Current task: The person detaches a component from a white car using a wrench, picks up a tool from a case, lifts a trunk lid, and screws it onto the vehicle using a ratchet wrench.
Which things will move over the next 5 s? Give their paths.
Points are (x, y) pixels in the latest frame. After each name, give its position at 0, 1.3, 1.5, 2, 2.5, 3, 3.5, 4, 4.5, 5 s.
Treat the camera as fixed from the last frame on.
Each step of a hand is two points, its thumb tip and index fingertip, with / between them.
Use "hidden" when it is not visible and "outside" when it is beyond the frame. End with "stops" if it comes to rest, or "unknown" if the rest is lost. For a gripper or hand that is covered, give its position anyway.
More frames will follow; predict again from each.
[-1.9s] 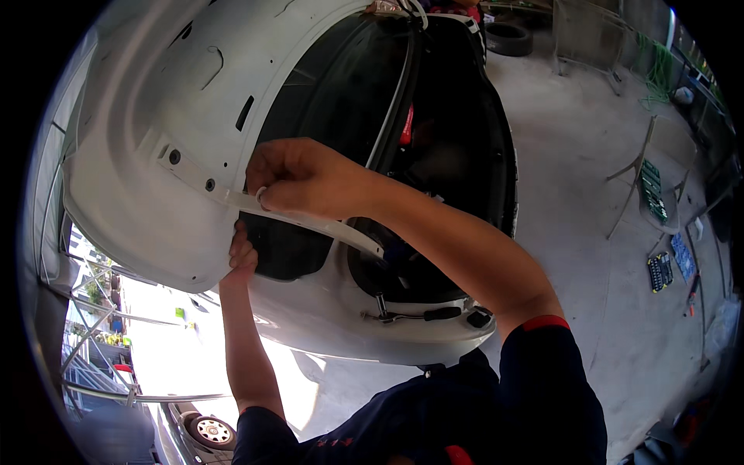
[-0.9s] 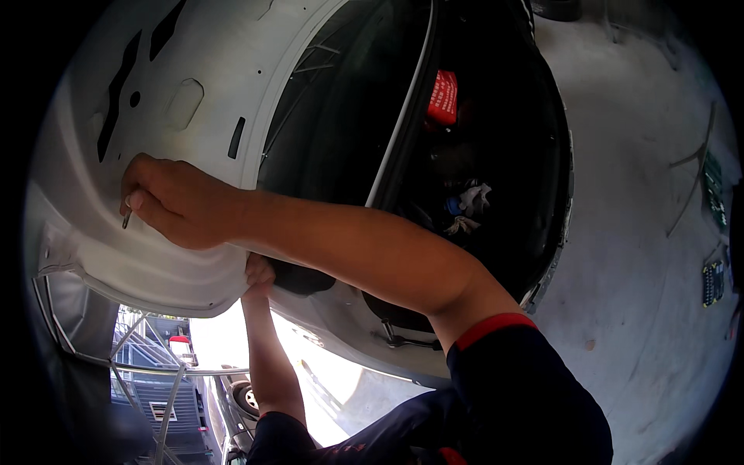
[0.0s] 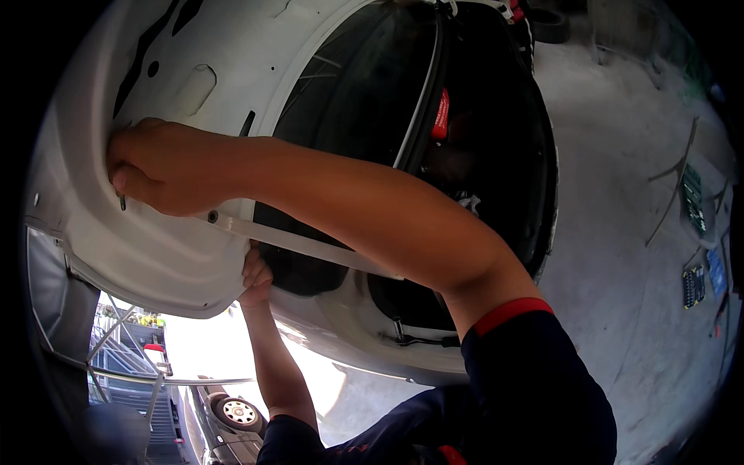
white trunk lid: (163, 105) (182, 96) (196, 76) (198, 65) (194, 68) (187, 79) (201, 115) (198, 125) stops
silver hinge bolt: (122, 201) (182, 188) (191, 187) (193, 179) (186, 189) (232, 190) (238, 206) (231, 213) (235, 211) (230, 207)
left hand: (230, 257)/(245, 249) (237, 249)/(259, 239) (240, 246)/(261, 237) (247, 248)/(253, 249) (245, 250)/(250, 251) (245, 247)/(249, 251) (237, 255)/(245, 256) stops
right hand: (121, 182)/(124, 184) (198, 192)/(191, 177) (201, 192)/(199, 176) (195, 186)/(199, 169) (193, 195)/(186, 183) (238, 194)/(237, 187) (249, 213)/(249, 208) (231, 217)/(236, 209) (232, 212)/(240, 205) (231, 212)/(233, 198)

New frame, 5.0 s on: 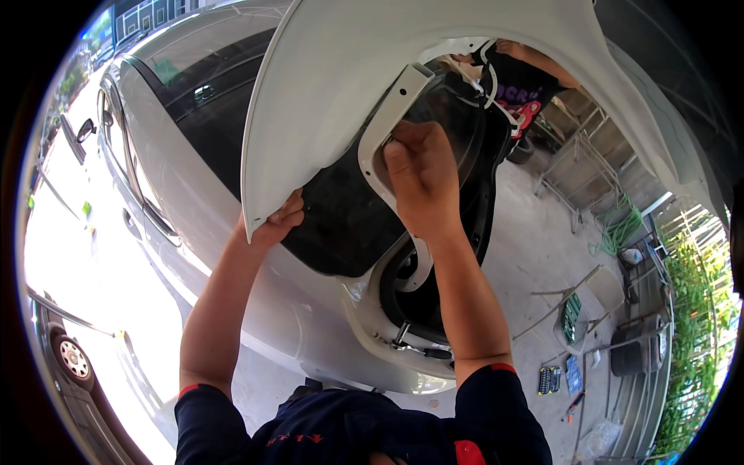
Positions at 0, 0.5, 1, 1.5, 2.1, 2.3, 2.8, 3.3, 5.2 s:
white trunk lid: (389, 35) (388, 31) (393, 28) (382, 40) (371, 47) (374, 45) (371, 46) (375, 41) (377, 28)
left hand: (272, 176)/(282, 186) (267, 170)/(285, 185) (273, 175)/(283, 184) (273, 174)/(286, 183) (273, 176)/(282, 185) (273, 174)/(281, 182) (271, 172)/(284, 183) (278, 174)/(307, 186) (281, 174)/(308, 183)
right hand: (393, 146)/(397, 135) (391, 143)/(394, 140) (388, 147)/(393, 145) (392, 143)/(397, 140) (393, 142)/(395, 140) (391, 141)/(394, 138) (390, 137)/(393, 138) (390, 134)/(392, 150) (395, 149)/(394, 157)

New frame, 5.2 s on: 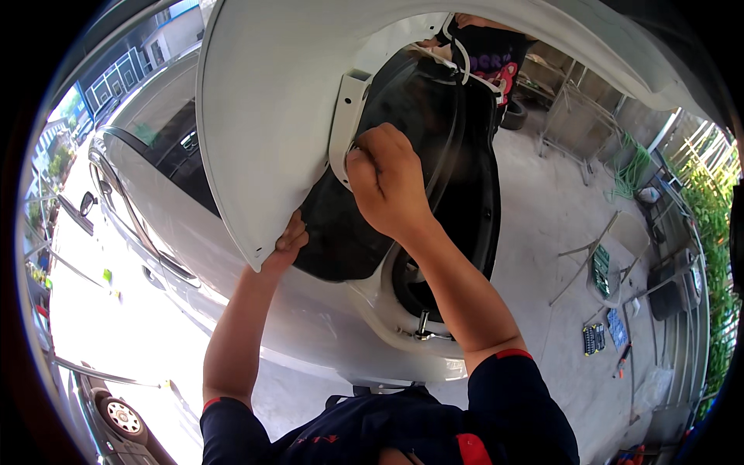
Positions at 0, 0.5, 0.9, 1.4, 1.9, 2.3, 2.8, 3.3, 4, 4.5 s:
white trunk lid: (320, 41) (336, 39) (303, 67) (257, 127) (282, 50) (301, 38) (344, 26) (379, 13) (385, 5) (368, 12)
silver hinge bolt: (400, 330) (400, 330) (400, 330) (400, 330) (406, 244) (412, 100) (380, 104) (374, 98) (371, 89) (370, 96)
left hand: (272, 199)/(299, 201) (277, 204)/(286, 214) (276, 200)/(303, 203) (269, 190)/(296, 193) (265, 191)/(292, 196) (263, 195)/(293, 198) (266, 196)/(293, 200) (286, 199)/(288, 209) (285, 196)/(286, 207) (276, 198)/(282, 210)
right hand: (362, 149)/(364, 157) (366, 151)/(367, 162) (364, 150)/(368, 171) (426, 325)/(421, 314) (404, 326)/(400, 321) (395, 118)/(416, 110) (371, 122)/(386, 107) (376, 108)/(384, 95) (385, 78)/(373, 119) (381, 108)/(388, 96)

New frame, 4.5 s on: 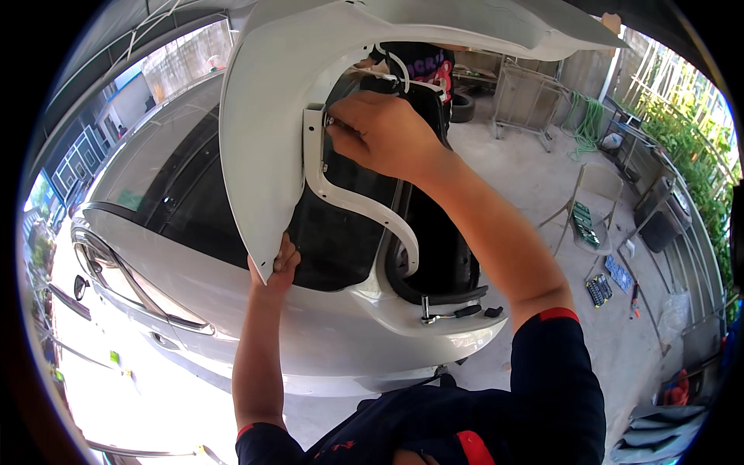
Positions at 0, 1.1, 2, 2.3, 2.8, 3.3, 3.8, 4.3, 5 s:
white trunk lid: (308, 52) (304, 64) (247, 138) (278, 80) (283, 71) (274, 79) stops
ratchet wrench with black handle: (448, 315) (448, 315) (436, 304) (440, 242) (375, 169) (366, 177) (366, 181) (356, 172) (357, 170)
left hand: (267, 231)/(274, 239) (268, 230)/(276, 239) (257, 226)/(280, 222) (260, 228)/(283, 226) (261, 228)/(281, 228) (261, 232)/(274, 236) (262, 232)/(276, 235) (259, 230)/(284, 227) (262, 229)/(275, 234)
right hand: (339, 129)/(342, 118) (344, 112)/(343, 144) (442, 310)/(440, 307) (443, 250)/(430, 255) (366, 182)/(370, 180) (365, 195)/(356, 177) (364, 191)/(350, 166) (343, 182)/(359, 183) (327, 171)/(336, 173)

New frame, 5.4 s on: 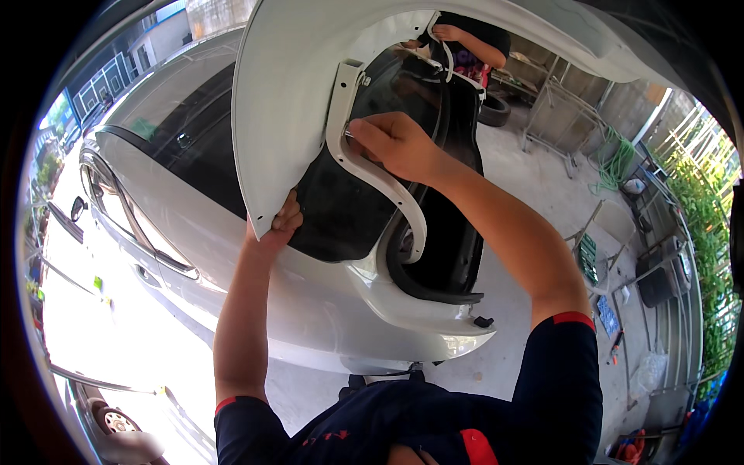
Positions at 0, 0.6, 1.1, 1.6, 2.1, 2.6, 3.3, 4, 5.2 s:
white trunk lid: (320, 33) (325, 30) (327, 33) (335, 20) (310, 26) (337, 12) (370, 5) (364, 5) (334, 14)
ratchet wrench with black handle: (353, 134) (351, 133) (355, 132) (357, 134) (346, 132) (352, 134) (491, 57) (484, 52) (378, 87)
left hand: (271, 182)/(280, 190) (276, 186)/(279, 195) (279, 186)/(283, 194) (275, 183)/(284, 193) (267, 180)/(292, 186) (272, 182)/(295, 187) (289, 183)/(305, 194) (276, 183)/(300, 189) (271, 177)/(295, 190)
right hand: (354, 134)/(368, 152) (350, 139)/(365, 131) (356, 125)/(364, 136) (356, 125)/(365, 142) (345, 122)/(353, 136) (362, 127)/(367, 137) (493, 9)/(463, 25) (484, 2)/(468, 32) (368, 101)/(386, 90)

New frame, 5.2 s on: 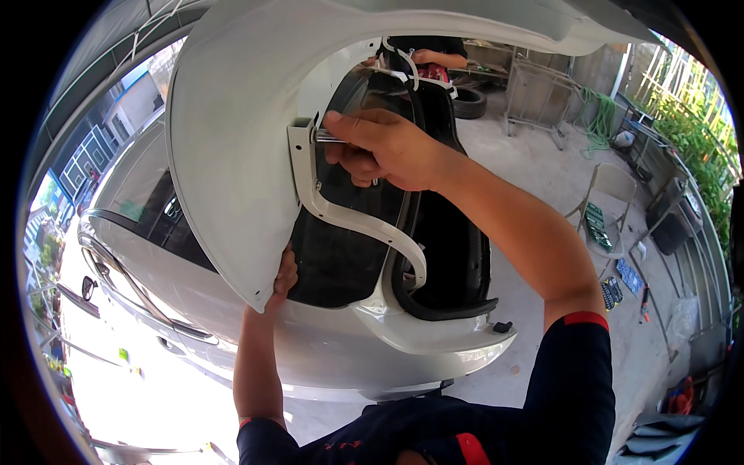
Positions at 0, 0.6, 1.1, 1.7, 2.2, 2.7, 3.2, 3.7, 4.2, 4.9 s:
white trunk lid: (279, 64) (289, 55) (297, 56) (304, 54) (277, 62) (268, 64) (273, 69) (274, 71) (268, 71) (268, 73)
ratchet wrench with black handle: (336, 137) (364, 143) (369, 141) (364, 134) (356, 141) (352, 142) (360, 139) (364, 136) (361, 134) (331, 134)
right hand: (329, 155)/(344, 138) (326, 149)/(343, 133) (329, 142)/(349, 139) (330, 151)/(341, 152) (322, 145)/(342, 144) (319, 137)/(339, 137) (324, 141)/(340, 135) (325, 140)/(343, 134) (326, 144)/(339, 136) (334, 145)/(339, 129)

